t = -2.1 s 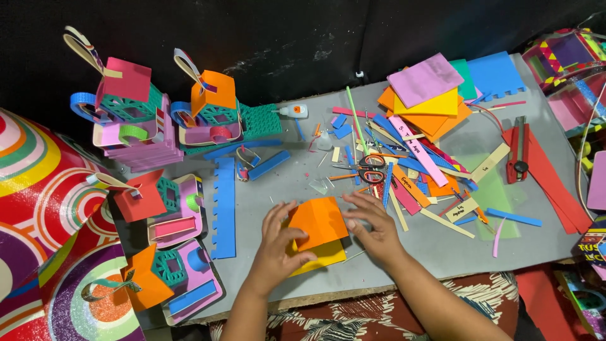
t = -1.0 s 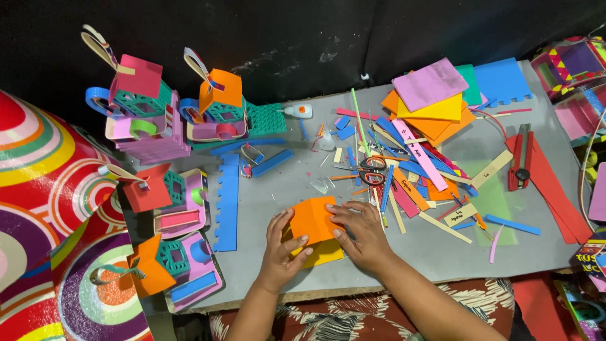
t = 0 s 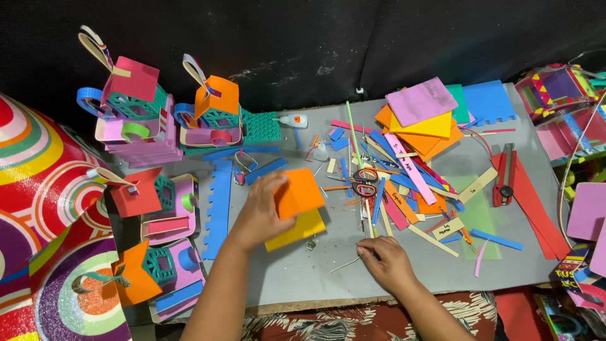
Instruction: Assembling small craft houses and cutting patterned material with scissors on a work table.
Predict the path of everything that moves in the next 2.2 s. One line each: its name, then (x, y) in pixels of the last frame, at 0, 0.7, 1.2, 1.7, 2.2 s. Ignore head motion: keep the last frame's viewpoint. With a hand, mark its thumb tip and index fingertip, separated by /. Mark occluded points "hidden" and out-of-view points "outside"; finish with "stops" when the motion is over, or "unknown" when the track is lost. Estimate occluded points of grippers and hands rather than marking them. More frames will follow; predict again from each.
craft house with orange roof and yellow base: (296, 207) (291, 195) (298, 204) stops
left hand: (297, 219)/(287, 179) (290, 228)/(260, 189) (292, 235)/(272, 193) (280, 224)/(268, 193) (272, 216)/(267, 194)
right hand: (359, 252)/(358, 246) (371, 246)/(368, 251) (360, 251)/(367, 257) (361, 251)/(366, 254) (359, 250)/(362, 252)

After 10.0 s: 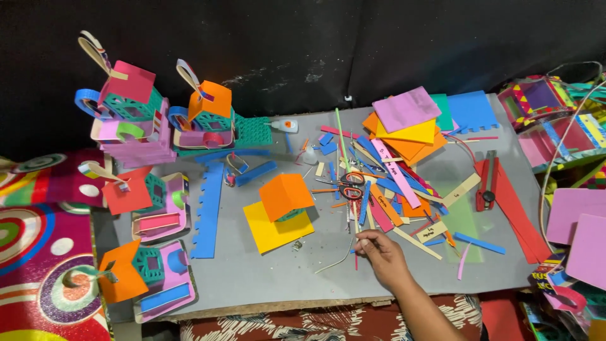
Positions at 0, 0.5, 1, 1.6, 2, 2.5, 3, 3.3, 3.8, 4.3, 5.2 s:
long glossy strip with colorful circle pattern: hidden (164, 269) (184, 240) (234, 234) (276, 225) (230, 230) (94, 255) (124, 263) (139, 267) (202, 245) (297, 217)
scissors with black and orange handles: (347, 185) (347, 185) (347, 185) (347, 185) (347, 185) (347, 185) (347, 185) (345, 186) (353, 188) (397, 218) (454, 233)
right hand: (363, 242)/(357, 237) (363, 277)/(355, 229) (388, 248)/(389, 254) (428, 237)/(429, 235) (448, 233)/(451, 227) (426, 208)/(431, 197) (400, 189)/(398, 182) (354, 192)/(349, 172) (364, 195)/(356, 176) (397, 208)/(398, 201) (438, 214)/(460, 215)

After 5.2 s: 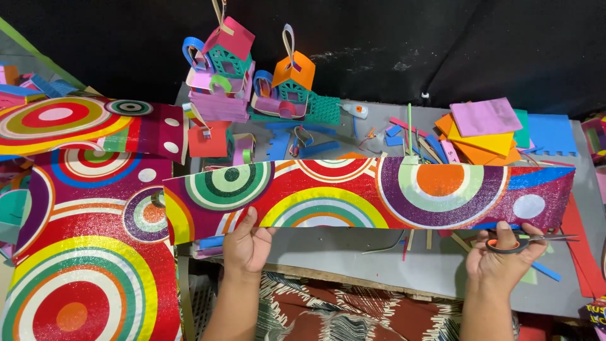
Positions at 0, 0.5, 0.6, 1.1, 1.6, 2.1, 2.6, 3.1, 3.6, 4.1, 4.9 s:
long glossy strip with colorful circle pattern: (360, 194) (394, 212) (409, 220) (424, 218) (442, 148) (404, 104) (395, 96) (392, 101) stops
scissors with black and orange handles: (523, 242) (550, 261) (572, 270) (602, 255) (548, 238) (491, 220) (415, 280) (421, 281) (418, 282) (415, 279) (417, 276)
left hand: (253, 208)/(255, 194) (237, 224)/(246, 212) (240, 237)/(236, 218) (258, 253)/(250, 225) (314, 283)/(321, 269) (380, 227)/(384, 215) (383, 219)/(386, 207) (377, 222)/(374, 203) (385, 222)/(383, 207) stops
right hand: (501, 223)/(525, 229) (530, 247)/(556, 249) (550, 254)/(578, 255) (602, 227)/(605, 202) outside (473, 227)/(468, 209) (401, 283)/(392, 272) (402, 279)/(397, 265) (400, 282)/(394, 266) (397, 279)/(392, 266) (398, 276)/(394, 262)

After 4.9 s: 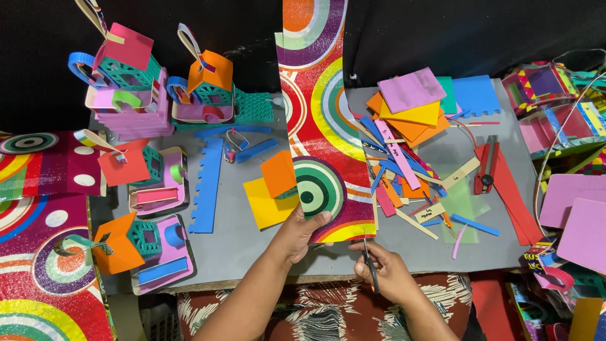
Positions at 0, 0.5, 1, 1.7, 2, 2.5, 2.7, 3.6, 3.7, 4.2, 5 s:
long glossy strip with colorful circle pattern: (315, 89) (312, 87) (311, 84) (315, 88) (310, 89) (322, 90) (317, 99) (313, 106) (316, 107) (312, 109) (311, 110)
scissors with black and orange handles: (369, 262) (369, 257) (367, 252) (371, 248) (370, 245) (373, 247) (375, 254) (378, 264) (378, 265) (376, 252) (376, 247)
left hand: (329, 215)/(328, 195) (330, 210)/(328, 190) (327, 203)/(328, 187) (335, 210)/(334, 195) (334, 212)/(332, 196) (331, 213)/(332, 196) (326, 185)/(321, 178) (327, 195)/(322, 183) (327, 196)/(322, 184) (328, 201)/(324, 188) (330, 207)/(327, 193)
right hand: (353, 265)/(349, 251) (353, 262)/(350, 247) (350, 255)/(350, 241) (351, 248)/(364, 210) (350, 249)/(361, 214) (352, 256)/(366, 218) (361, 266)/(377, 210) (366, 270)/(367, 232) (363, 270)/(365, 233) (357, 257)/(357, 238) (356, 254)/(358, 234)

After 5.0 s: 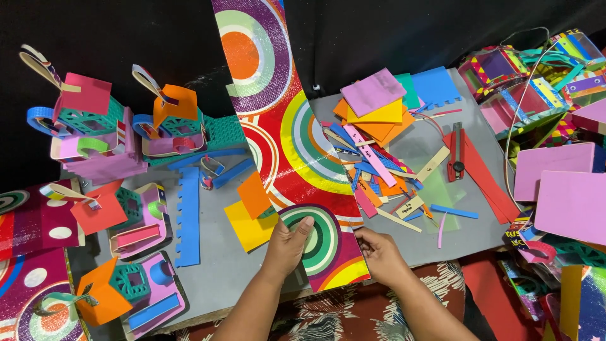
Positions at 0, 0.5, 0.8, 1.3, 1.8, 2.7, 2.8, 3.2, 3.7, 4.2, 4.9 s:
long glossy strip with colorful circle pattern: (276, 128) (280, 130) (280, 130) (281, 133) (286, 134) (285, 144) (282, 146) (280, 148) (283, 150) (280, 164) (280, 166)
scissors with black and orange handles: (364, 250) (363, 246) (363, 246) (361, 237) (361, 233) (366, 241) (366, 241) (365, 241) (366, 238) (363, 243) (362, 235)
left hand: (309, 220)/(306, 205) (312, 225)/(312, 210) (313, 225)/(313, 210) (320, 227)/(325, 219) (324, 230)/(328, 222) (303, 206)/(300, 191) (303, 208)/(300, 193) (304, 212)/(302, 197) (308, 214)/(306, 199) (296, 197)/(292, 188) (297, 204)/(293, 195)
right hand: (345, 260)/(345, 239) (346, 255)/(344, 235) (346, 251)/(343, 233) (337, 249)/(339, 231) (339, 243)/(340, 225) (351, 254)/(347, 235) (351, 255)/(347, 234) (356, 248)/(348, 231) (347, 248)/(347, 229) (346, 253)/(341, 234) (344, 246)/(338, 226)

